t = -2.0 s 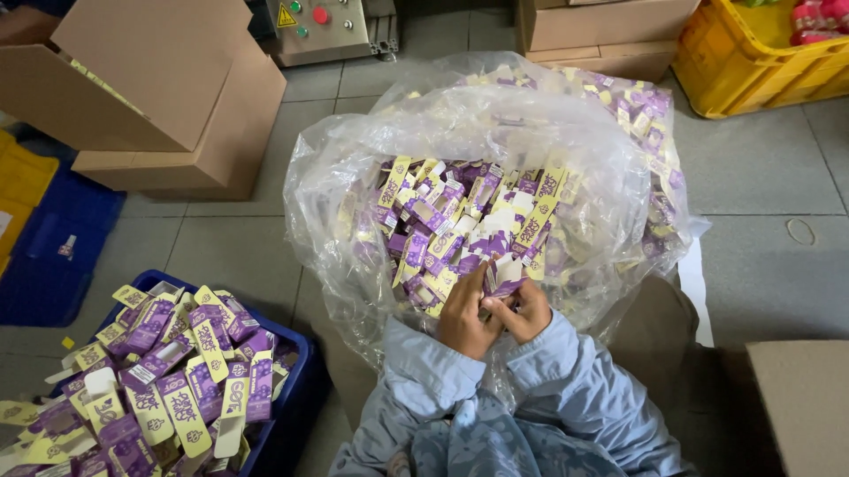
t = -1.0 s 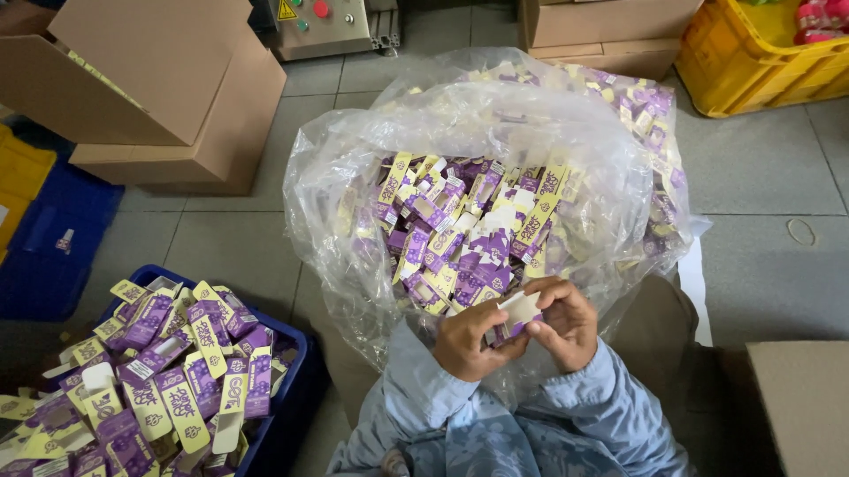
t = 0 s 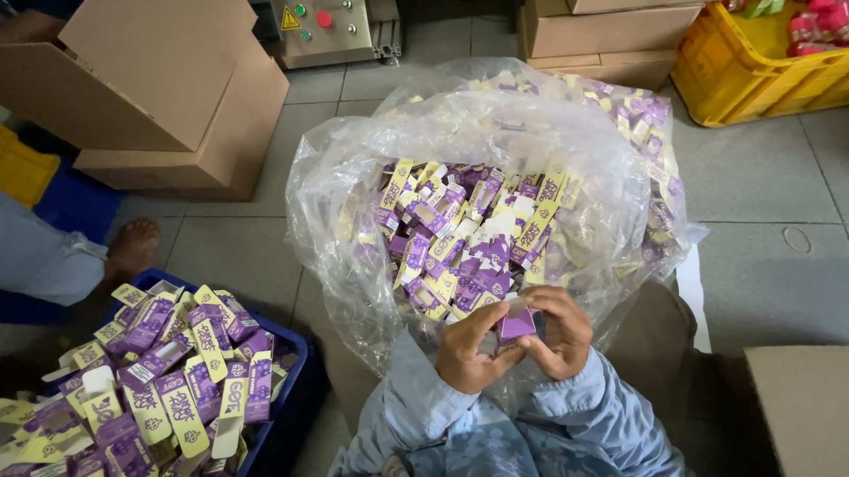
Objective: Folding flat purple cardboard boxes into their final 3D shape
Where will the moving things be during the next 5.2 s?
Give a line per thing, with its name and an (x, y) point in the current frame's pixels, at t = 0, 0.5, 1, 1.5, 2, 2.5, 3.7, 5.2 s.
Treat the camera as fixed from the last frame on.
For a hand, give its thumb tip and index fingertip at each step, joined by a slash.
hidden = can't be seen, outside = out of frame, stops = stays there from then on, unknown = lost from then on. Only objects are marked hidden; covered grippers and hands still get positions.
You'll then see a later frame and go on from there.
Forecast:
purple and yellow small carton: (516, 325) (508, 320) (510, 299) (504, 315) (512, 348) (514, 366) (509, 327) (508, 329)
left hand: (529, 345)/(504, 305) (521, 336)/(506, 301) (507, 317)/(499, 272) (519, 335)/(504, 292) (523, 380)/(524, 304) (502, 401)/(527, 310) (519, 352)/(513, 311) (519, 353)/(518, 338)
right hand: (522, 335)/(528, 299) (509, 332)/(528, 293) (509, 312)/(519, 272) (511, 323)/(520, 282) (522, 351)/(522, 323) (544, 364)/(540, 328) (524, 334)/(523, 315) (539, 344)/(529, 314)

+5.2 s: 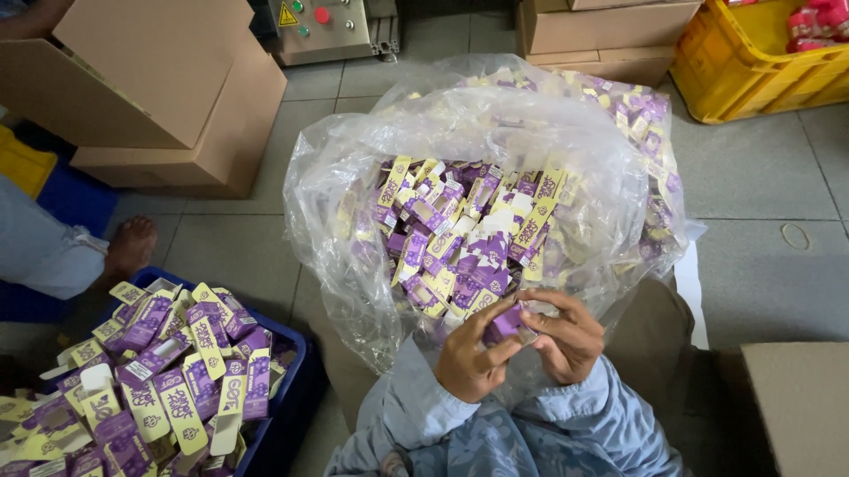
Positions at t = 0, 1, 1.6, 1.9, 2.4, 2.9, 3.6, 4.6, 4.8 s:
purple and yellow small carton: (505, 326) (499, 313) (499, 319) (494, 317) (485, 300) (494, 300) (507, 188) (467, 187) (467, 187)
purple and yellow small carton: (479, 281) (479, 281) (479, 281) (479, 281) (479, 281) (479, 281) (479, 281) (493, 265) (495, 267)
left hand: (517, 350)/(516, 335) (508, 324)/(508, 320) (487, 313)/(505, 299) (486, 309)/(509, 300) (501, 304)/(520, 295) (489, 305)/(495, 277) (499, 314)/(489, 285) (497, 309)/(493, 299) (494, 293)/(474, 245)
right hand: (537, 341)/(526, 311) (516, 329)/(525, 312) (514, 331)/(507, 318) (514, 331)/(512, 325) (518, 324)/(526, 313) (493, 325)/(501, 305) (527, 199)/(555, 171) (525, 261)/(529, 251) (525, 257)/(532, 245)

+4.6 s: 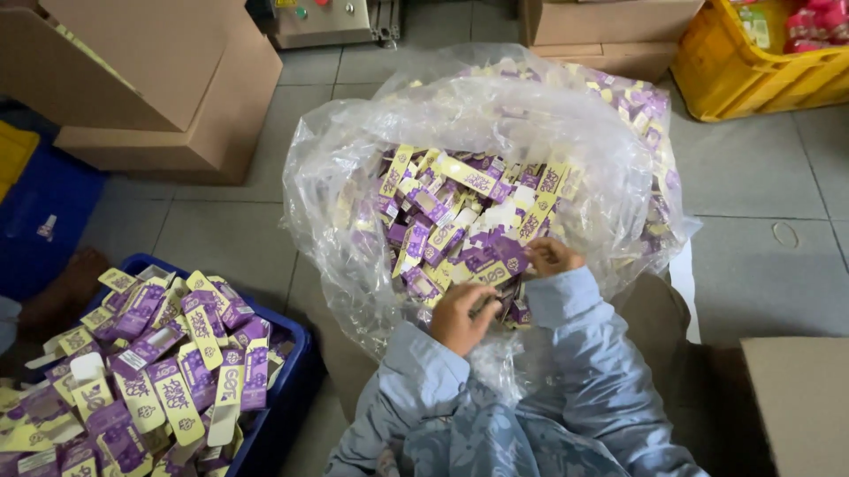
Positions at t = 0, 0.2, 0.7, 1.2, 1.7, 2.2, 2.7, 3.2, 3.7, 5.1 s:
purple and yellow small carton: (495, 258) (500, 260) (491, 265) (496, 273) (491, 276) (492, 264) (495, 263) (496, 269) (493, 288) (498, 308)
left hand: (498, 302)/(494, 292) (495, 286)/(477, 238) (510, 289)/(483, 254) (512, 300)/(495, 274) (511, 290)/(482, 258) (499, 293)/(491, 259) (500, 283)/(492, 251) (501, 288)/(484, 250) (509, 304)/(492, 255) (511, 312)/(501, 296)
right hand: (524, 254)/(528, 245) (526, 250)/(533, 239) (502, 276)/(510, 237) (506, 278)/(492, 246) (502, 268)/(501, 280) (489, 267)/(495, 240) (507, 257)/(500, 234) (507, 266)/(517, 236) (495, 288)/(508, 254) (504, 311)/(521, 290)

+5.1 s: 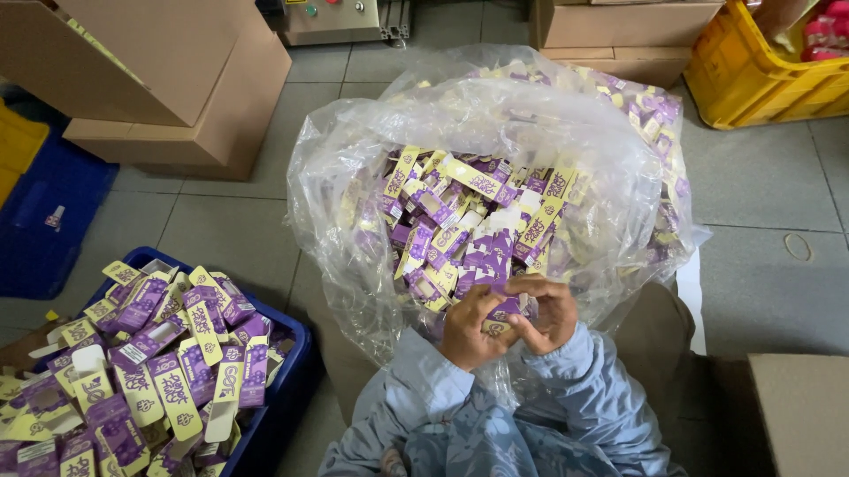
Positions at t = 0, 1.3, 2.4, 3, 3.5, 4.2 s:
purple and yellow small carton: (500, 311) (492, 308) (494, 314) (497, 320) (488, 302) (554, 189)
left hand: (514, 315)/(504, 298) (510, 319)/(494, 315) (495, 305)/(501, 297) (498, 308)/(510, 304) (492, 303)/(486, 284) (530, 342)/(513, 301)
right hand: (506, 314)/(525, 293) (504, 324)/(513, 306) (509, 317)/(506, 312) (514, 315)/(512, 317) (502, 311)/(500, 300) (560, 220)/(612, 176)

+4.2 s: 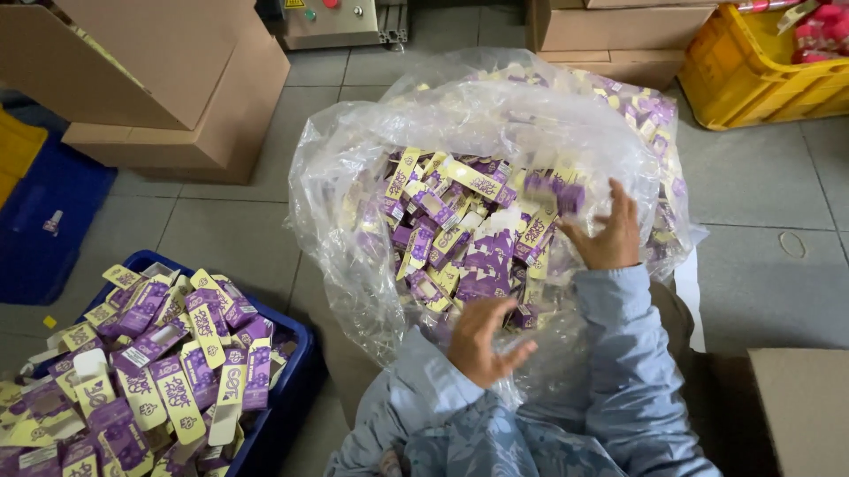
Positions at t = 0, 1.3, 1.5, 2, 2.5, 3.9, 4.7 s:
purple and yellow small carton: (483, 278) (499, 282) (493, 283) (490, 281) (490, 274) (504, 314) (494, 291)
left hand: (533, 342)/(516, 302) (524, 314)/(478, 255) (503, 295)/(478, 250) (508, 288)/(499, 295) (512, 291)/(483, 253) (489, 301)/(504, 288) (497, 314)/(475, 257)
right hand: (560, 221)/(611, 178) (520, 263)/(523, 240) (504, 263)/(520, 231) (494, 270)/(493, 266) (486, 270)/(497, 236) (521, 284)/(497, 269) (492, 292)/(518, 249)

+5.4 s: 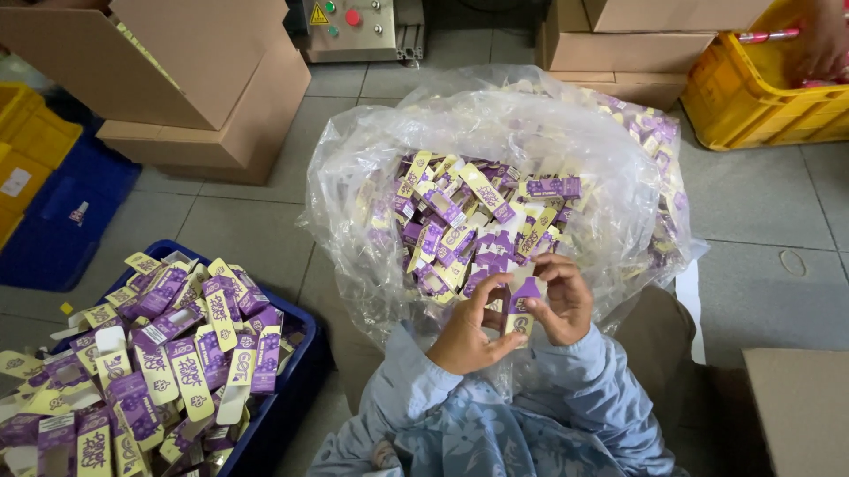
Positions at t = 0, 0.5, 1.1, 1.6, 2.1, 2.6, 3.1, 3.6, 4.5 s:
purple and yellow small carton: (523, 306) (527, 331) (521, 321) (521, 321) (519, 317) (514, 312) (510, 313) (503, 311) (483, 289)
left hand: (521, 336)/(510, 273) (531, 353)/(531, 302) (519, 333)/(525, 312) (526, 338)/(528, 318) (516, 326)/(527, 327) (511, 321)/(521, 317) (495, 308)/(511, 302) (490, 301)/(506, 292) (484, 295)/(515, 295)
right hand: (527, 295)/(544, 279) (539, 314)/(544, 303) (544, 323)/(535, 322) (550, 323)/(539, 321) (550, 329)/(554, 322) (545, 324)/(534, 310) (515, 331)/(520, 313) (506, 331)/(512, 310) (519, 314)/(521, 312)

